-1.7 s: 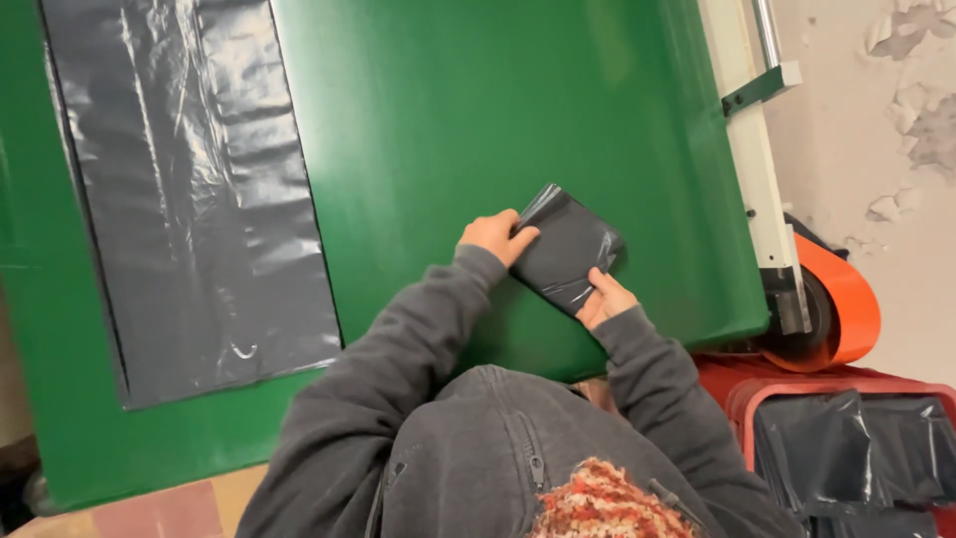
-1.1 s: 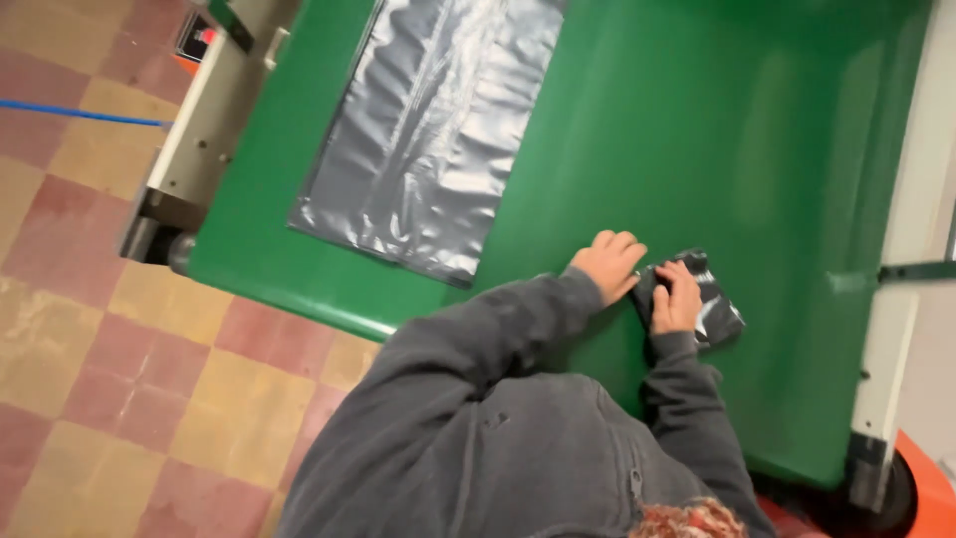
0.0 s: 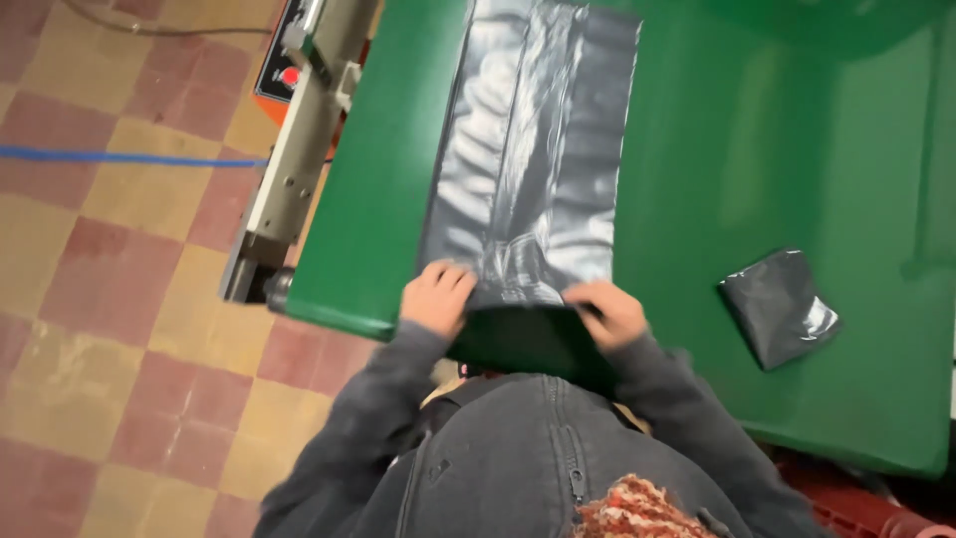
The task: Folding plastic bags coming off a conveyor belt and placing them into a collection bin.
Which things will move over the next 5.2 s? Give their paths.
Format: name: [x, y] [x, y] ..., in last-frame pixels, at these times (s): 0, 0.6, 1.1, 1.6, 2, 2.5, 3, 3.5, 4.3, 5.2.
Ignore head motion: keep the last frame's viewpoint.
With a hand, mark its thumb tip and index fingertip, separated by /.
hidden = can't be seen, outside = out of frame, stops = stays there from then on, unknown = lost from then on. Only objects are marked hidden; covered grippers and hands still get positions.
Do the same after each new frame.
dark gray plastic bag: [530, 179] [550, 162] [549, 151] [544, 189] [566, 228] [612, 242] [880, 326] [878, 336] outside outside
left hand: [463, 306]/[474, 276] [481, 82]/[476, 79] [527, 107]/[544, 132] [464, 176]/[450, 150] [523, 299]/[520, 288] [596, 215]/[569, 205] [828, 290]/[806, 271] [829, 300]/[815, 279] outside [784, 404]/[807, 383]
right hand: [582, 306]/[571, 295] [629, 87]/[634, 78] [612, 91]/[618, 76] [613, 224]/[607, 208] [537, 300]/[528, 270] [621, 268]/[614, 254] [873, 327]/[941, 325] [870, 328]/[925, 313] outside [913, 340]/outside

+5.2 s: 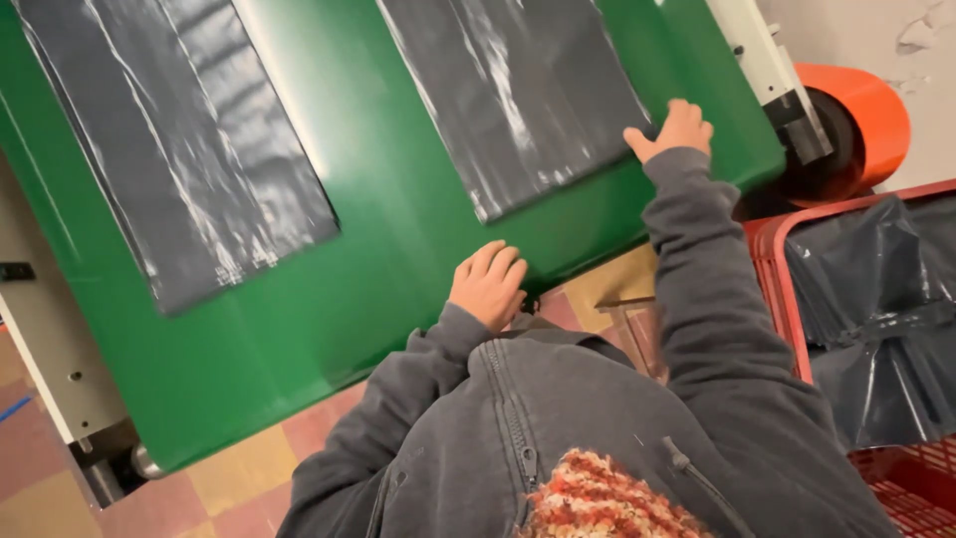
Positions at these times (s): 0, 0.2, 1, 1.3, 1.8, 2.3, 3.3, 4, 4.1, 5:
dark gray plastic bag: [515, 75] [521, 107] [470, 170] [474, 134] [454, 118] [480, 162] [551, 184] [449, 203] stops
dark gray plastic bag: [176, 127] [176, 127] [176, 127] [176, 127] [176, 127] [176, 127] [176, 127] outside outside outside
left hand: [521, 294]/[522, 265] [521, 307]/[520, 261] [382, 251]/[384, 240] [344, 58]/[340, 56] [402, 96]/[404, 87] [360, 172]/[374, 156] [520, 165]/[498, 163] [271, 319]/[216, 281] [260, 335]/[200, 298] [196, 407]/[186, 389]
right hand: [632, 136]/[673, 106] [633, 178]/[683, 147] [653, 200]/[609, 169] [532, 21]/[533, 24] [498, 16]/outside [577, 172]/[564, 163] [579, 207]/[564, 191] [330, 254]/[310, 239] [283, 256]/[265, 238] [361, 302]/[349, 291]

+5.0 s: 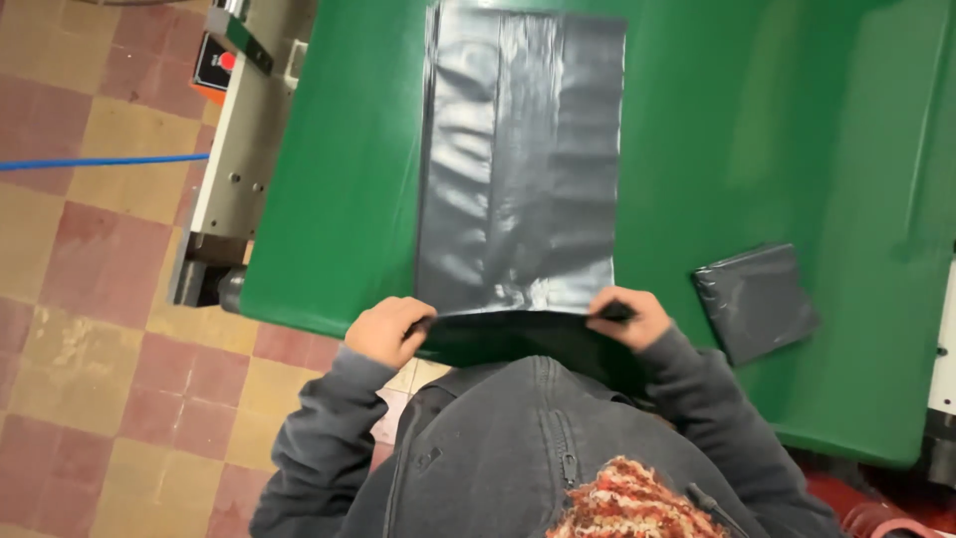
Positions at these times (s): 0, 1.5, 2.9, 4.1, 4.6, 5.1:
dark gray plastic bag: [756, 303] [756, 303] [948, 332] hidden hidden hidden
dark gray plastic bag: [523, 187] [526, 200] [827, 334] outside outside outside
left hand: [423, 318]/[430, 299] [449, 212]/[431, 174] [840, 304]/[824, 287] outside outside [904, 470]/[930, 453]
right hand: [591, 320]/[593, 305] [601, 237]/[594, 222] [877, 345]/[921, 339] outside outside outside

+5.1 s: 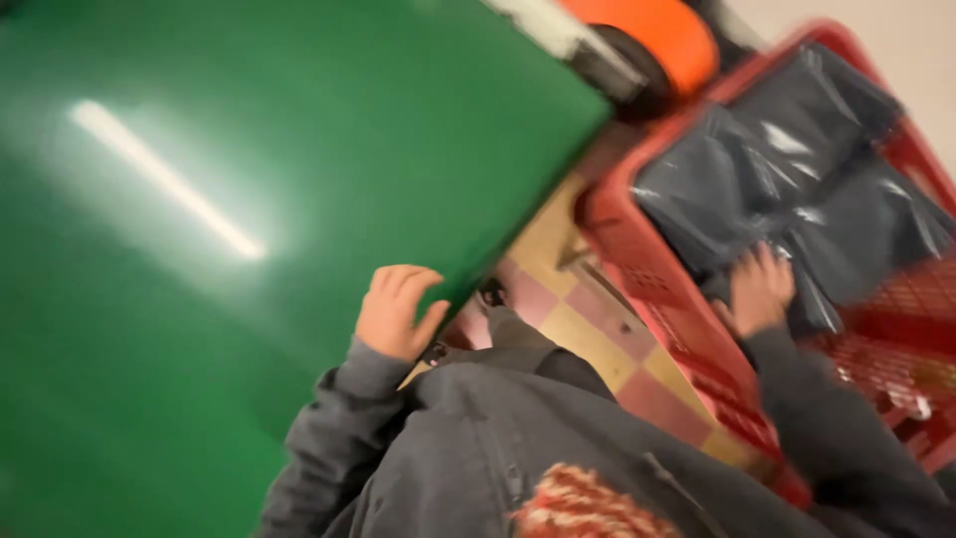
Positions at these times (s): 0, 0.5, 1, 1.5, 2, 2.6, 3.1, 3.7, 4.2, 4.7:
dark gray plastic bag: hidden [213, 79] [280, 138] [275, 192] [252, 205] [248, 157] [281, 192] [328, 233] [362, 205] [286, 256]
left hand: [439, 303]/[433, 277] [400, 329]/[380, 305] [403, 334]/[363, 284] [345, 342]/[335, 335] [88, 230]/[83, 220] [137, 156]/[134, 142] [148, 236]/[194, 202] [344, 297]/[346, 287] [303, 210]/[290, 215] [172, 453]/[104, 448]
right hand: [712, 303]/[737, 260] [722, 271]/[727, 250] [466, 166]/[501, 117] [439, 181]/[446, 116] [333, 51]/[316, 80] [251, 49]/[252, 16] [379, 180]/[360, 176] [355, 303]/[319, 291] [419, 219]/[413, 206] [186, 409]/[168, 395]

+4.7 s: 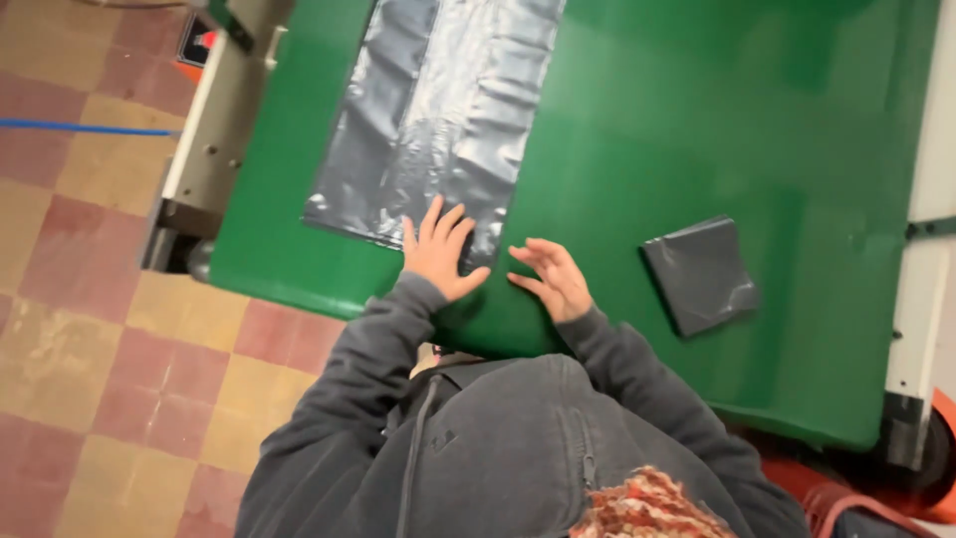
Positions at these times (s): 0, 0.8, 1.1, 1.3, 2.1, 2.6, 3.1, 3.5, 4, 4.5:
dark gray plastic bag: [445, 105] [492, 175] [505, 182] [503, 176] [507, 161] [502, 143] [490, 171] [491, 200] [508, 200] [519, 194]
left hand: [493, 274]/[475, 222] [394, 297]/[396, 280] [438, 98]/[432, 92] [438, 72]/[432, 66] [379, 124]/[440, 136] [423, 218]/[413, 188] [434, 215]/[428, 189] [423, 231]/[407, 202] [470, 260]/[470, 256] [447, 237]/[446, 234]
right hand: [553, 268]/[535, 242] [581, 314]/[576, 305] [602, 133]/[606, 126] [575, 102]/[584, 90] [554, 243]/[549, 236] [565, 113]/[584, 78] [557, 183]/[561, 175] [540, 248]/[541, 232] [490, 268]/[486, 237] [499, 242]/[494, 216]

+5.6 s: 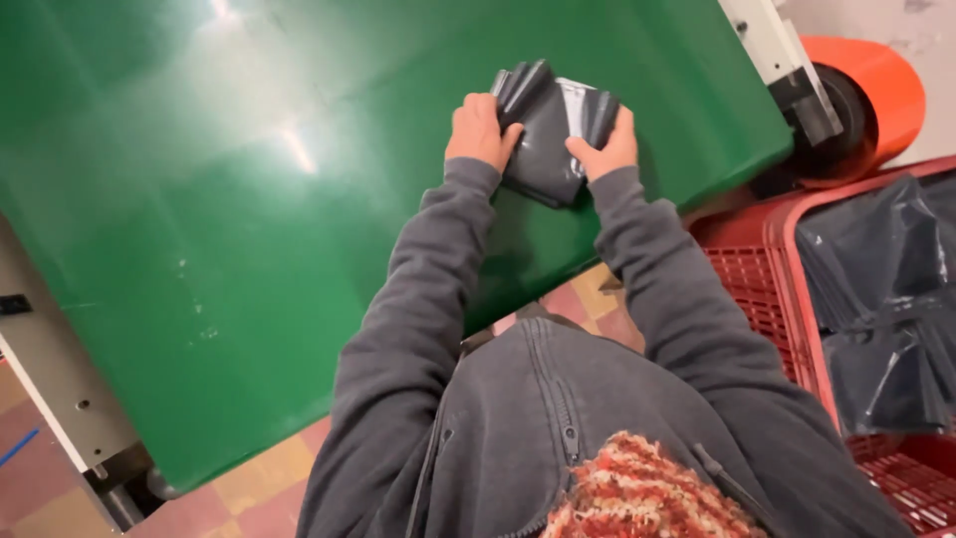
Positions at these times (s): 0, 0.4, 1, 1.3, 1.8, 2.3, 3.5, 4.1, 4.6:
dark gray plastic bag: [541, 142] [572, 179] [840, 317] [844, 339] [904, 343] [904, 343] hidden hidden hidden
dark gray plastic bag: hidden hidden outside outside [567, 38] [515, 43] [464, 91] [431, 54] [460, 106]
left hand: [518, 127]/[496, 107] [540, 176]/[516, 157] [683, 231]/[717, 189] [602, 220]/[616, 182] [557, 235]/[558, 196] [544, 244]/[540, 201] [357, 74]/[355, 74] [404, 50]/[399, 40] [335, 127]/[369, 112]
right hand: [570, 141]/[603, 103] [585, 179]/[627, 133] [871, 328]/[897, 318] [883, 352]/[899, 345] [841, 309]/[876, 287] [685, 190]/[704, 180] outside/[564, 9] outside [559, 132]/[541, 117]

